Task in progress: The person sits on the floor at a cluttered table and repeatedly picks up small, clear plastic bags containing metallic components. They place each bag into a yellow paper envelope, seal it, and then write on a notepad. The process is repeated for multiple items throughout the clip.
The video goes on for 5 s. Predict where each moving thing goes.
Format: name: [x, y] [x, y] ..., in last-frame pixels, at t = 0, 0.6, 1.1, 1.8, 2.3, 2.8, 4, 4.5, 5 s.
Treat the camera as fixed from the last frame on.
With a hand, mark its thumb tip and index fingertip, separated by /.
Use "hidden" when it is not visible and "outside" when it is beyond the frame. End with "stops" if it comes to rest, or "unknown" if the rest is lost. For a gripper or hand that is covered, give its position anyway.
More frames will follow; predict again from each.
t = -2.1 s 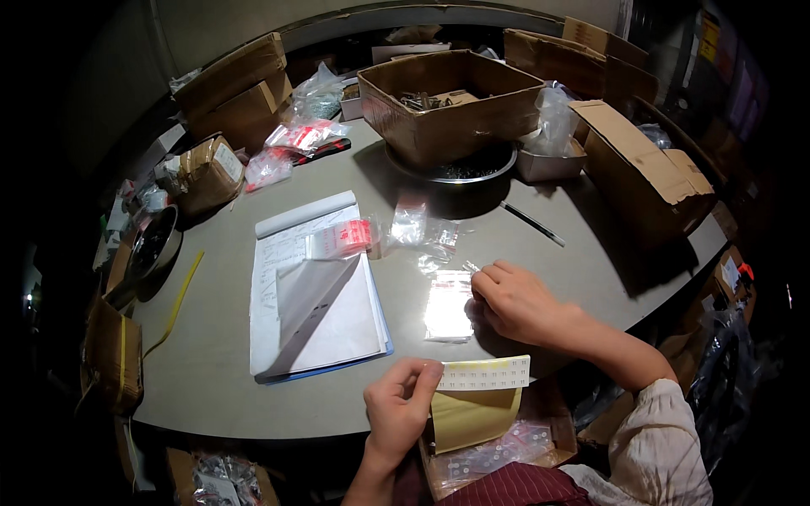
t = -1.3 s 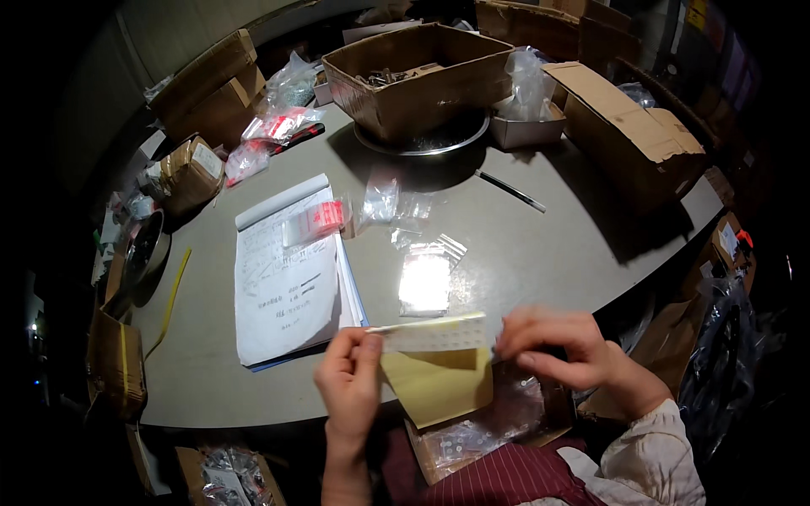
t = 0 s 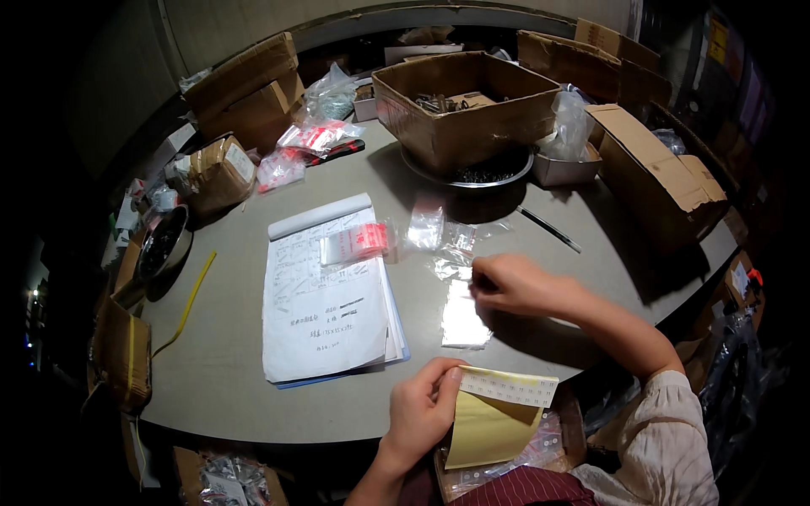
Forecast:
yellow sticker backing sheet with white labels: [495, 415] [491, 417] [476, 413] [476, 413] [479, 392] [446, 401] [439, 416] stops
small clear zip bag: [463, 288] [498, 300] [540, 323] hidden hidden hidden hidden hidden hidden
left hand: [456, 371]/[460, 368] [445, 372]/[451, 368] [411, 373]/[423, 369] [404, 374]/[410, 366] [371, 343]/[347, 316] [422, 364]/[412, 352] [413, 365]/[406, 361] [418, 362]/[410, 356] [417, 359]/[410, 356]
right hand: [479, 295]/[485, 282] [523, 300]/[522, 286] [540, 297]/[542, 271] [504, 393]/[495, 357] [506, 348]/[495, 330] [461, 350]/[450, 326] [478, 351]/[474, 340] [484, 353]/[476, 344] [485, 355]/[472, 339]

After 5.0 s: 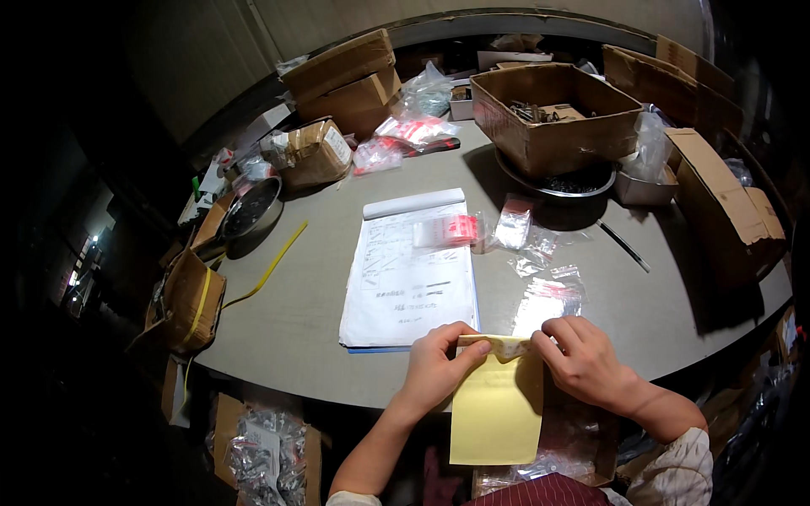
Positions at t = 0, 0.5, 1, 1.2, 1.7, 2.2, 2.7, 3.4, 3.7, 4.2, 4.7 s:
yellow sticker backing sheet with white labels: [497, 401] [491, 401] [489, 401] [488, 400] [489, 400] [494, 396] [493, 400] [492, 400] [490, 398] [491, 399] [484, 391]
black pen: [624, 247] [624, 247] [624, 247] [624, 247] [624, 247] [624, 247] [624, 247] [624, 247] [624, 247] [624, 247] [615, 233]
small clear zip bag: hidden [566, 268] [566, 268] [566, 268] [561, 272] [573, 279] [573, 279] [573, 279] [570, 274] [614, 367] hidden
left hand: [487, 346]/[480, 343] [484, 346]/[477, 344] [482, 344]/[476, 343] [480, 345]/[474, 346] [479, 347]/[472, 346] [483, 345]/[475, 343] [481, 346]/[473, 344] [481, 347]/[473, 345] [478, 345]/[473, 343] [475, 341]/[475, 342] [446, 334]/[463, 334]
right hand: [549, 354]/[540, 336] [546, 362]/[538, 347] [550, 368]/[546, 356] [572, 287]/[576, 286] [575, 264]/[588, 250] [590, 233]/[586, 220] [608, 255]/[600, 243] [612, 262]/[612, 247] [589, 280]/[587, 275] [621, 365]/[613, 345] [632, 254]/[630, 246]

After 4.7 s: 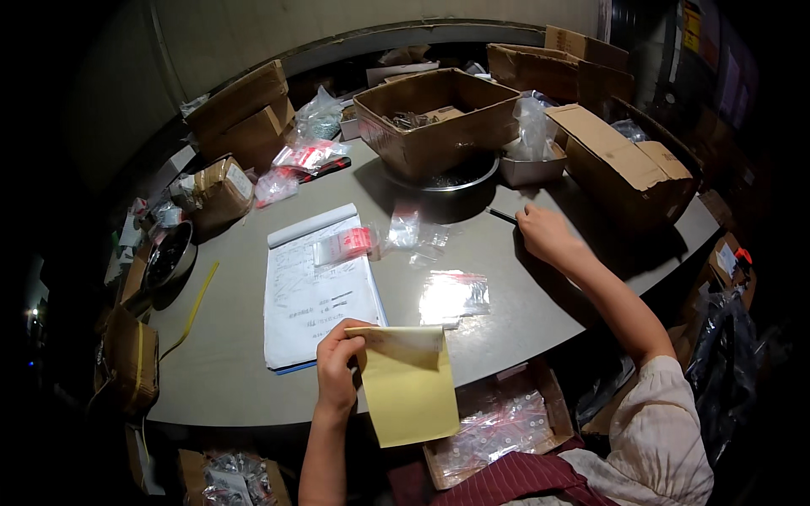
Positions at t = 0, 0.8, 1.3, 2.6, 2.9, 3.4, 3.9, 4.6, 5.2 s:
yellow sticker backing sheet with white labels: [409, 386] [381, 432] [272, 476] [288, 402] [300, 407] [301, 404] [300, 404] [303, 404] [308, 397]
black pen: [505, 216] [408, 287] [435, 151] [302, 260] [304, 258] [303, 261] [318, 252] [318, 253] [305, 265]
left hand: [358, 342]/[374, 338] [387, 342]/[401, 339] [275, 389]/[287, 409] [295, 322]/[287, 338] [299, 325]/[283, 340] [300, 328]/[285, 342] [298, 327]/[282, 342] [300, 328]/[288, 343] [295, 319]/[300, 326]
right hand: [528, 232]/[524, 226] [402, 322]/[393, 313] [392, 156]/[394, 178] [287, 272]/[298, 271] [289, 271]/[299, 270] [289, 272]/[299, 270] [303, 265]/[313, 264] [306, 265]/[315, 264] [281, 252]/[300, 271]

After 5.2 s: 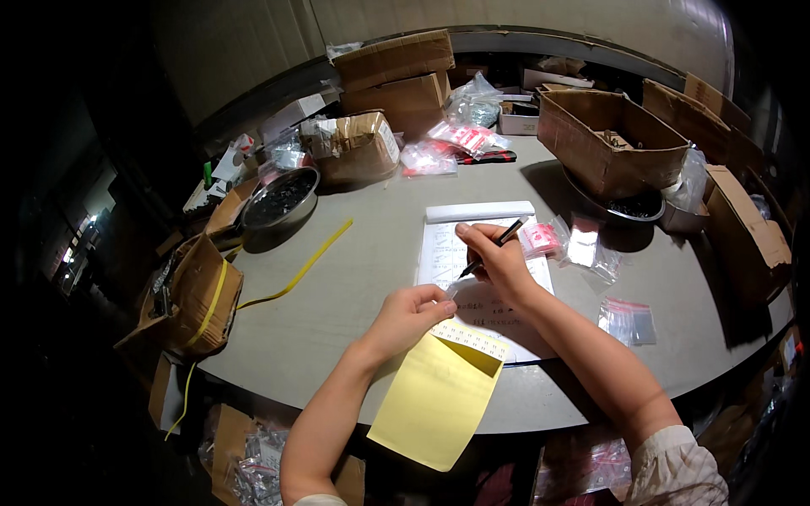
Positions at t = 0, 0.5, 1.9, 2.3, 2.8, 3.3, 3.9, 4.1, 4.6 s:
yellow sticker backing sheet with white labels: [438, 396] [440, 396] [527, 401] [595, 402] [609, 418] [610, 418] [607, 422] [603, 424] [602, 414]
black pen: [491, 249] [477, 259] [675, 259] stops
left hand: [452, 306]/[451, 314] [451, 308]/[453, 309] [515, 327]/[509, 303] [594, 367]/[586, 345] [584, 380]/[574, 381] [612, 381]/[607, 373] [609, 374]/[600, 368] stops
right hand: [460, 226]/[474, 254] [438, 245]/[465, 274] [618, 318]/[620, 285] [615, 373]/[607, 350] [642, 385]/[636, 368] [635, 381]/[636, 366] [636, 383]/[638, 364] [635, 391]/[634, 373] [645, 290]/[640, 283]

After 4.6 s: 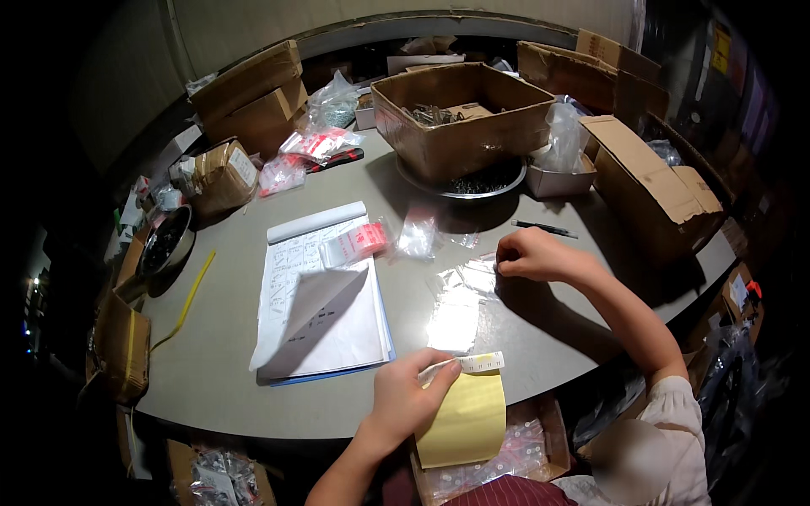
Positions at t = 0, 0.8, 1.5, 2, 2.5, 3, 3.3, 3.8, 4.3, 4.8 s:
yellow sticker backing sheet with white labels: [462, 411] [463, 412] [469, 414] [468, 425] [467, 415] [473, 410] [472, 409] [479, 408] [474, 419] [477, 408]
small clear zip bag: [492, 268] [513, 268] [549, 268] stops
small clear zip bag: hidden hidden [520, 270] [520, 270] [499, 263] [493, 267] [499, 269] [522, 274] stops
right hand: [509, 269]/[506, 262] [522, 265]/[514, 255] [480, 363]/[473, 351] [491, 368]/[477, 356] [514, 270]/[524, 254] [501, 267]/[503, 252] [496, 315]/[503, 290] [489, 364]/[475, 348] [483, 377]/[472, 355] [490, 278]/[490, 268]

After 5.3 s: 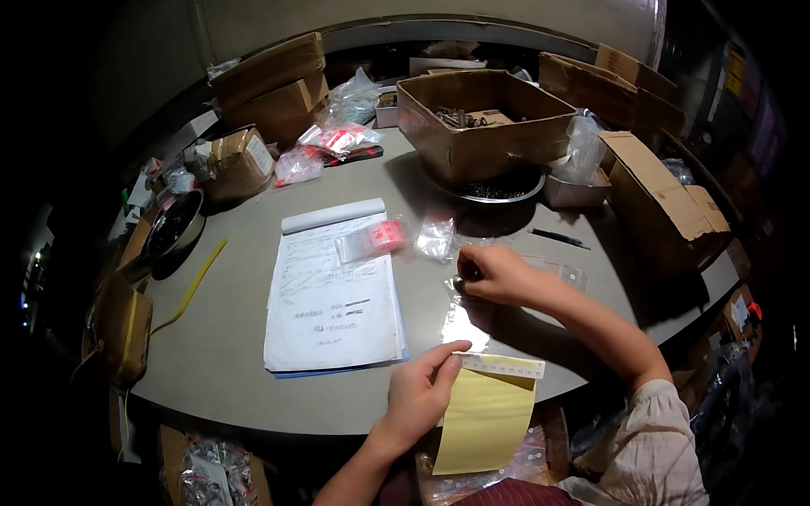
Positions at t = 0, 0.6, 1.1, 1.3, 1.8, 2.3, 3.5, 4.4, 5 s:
yellow sticker backing sheet with white labels: [489, 412] [485, 412] [501, 422] [491, 431] [486, 414] [487, 414] [487, 414] [483, 412] [476, 419]
small clear zip bag: [461, 286] [512, 279] [512, 279] [512, 279] hidden hidden hidden hidden hidden
left hand: [458, 359]/[462, 351] [458, 358]/[452, 359] [455, 360]/[453, 363] [454, 357]/[452, 362] [453, 354]/[449, 361] [454, 354]/[451, 359] [458, 356]/[453, 359] [452, 351]/[448, 355] [445, 350]/[445, 352]
right hand: [465, 285]/[468, 274] [497, 331]/[499, 312] [487, 371]/[475, 350] [485, 375]/[473, 359] [481, 256]/[480, 248] [491, 263]/[493, 263] [490, 244]/[485, 230] [465, 335]/[469, 314] [472, 352]/[464, 340]

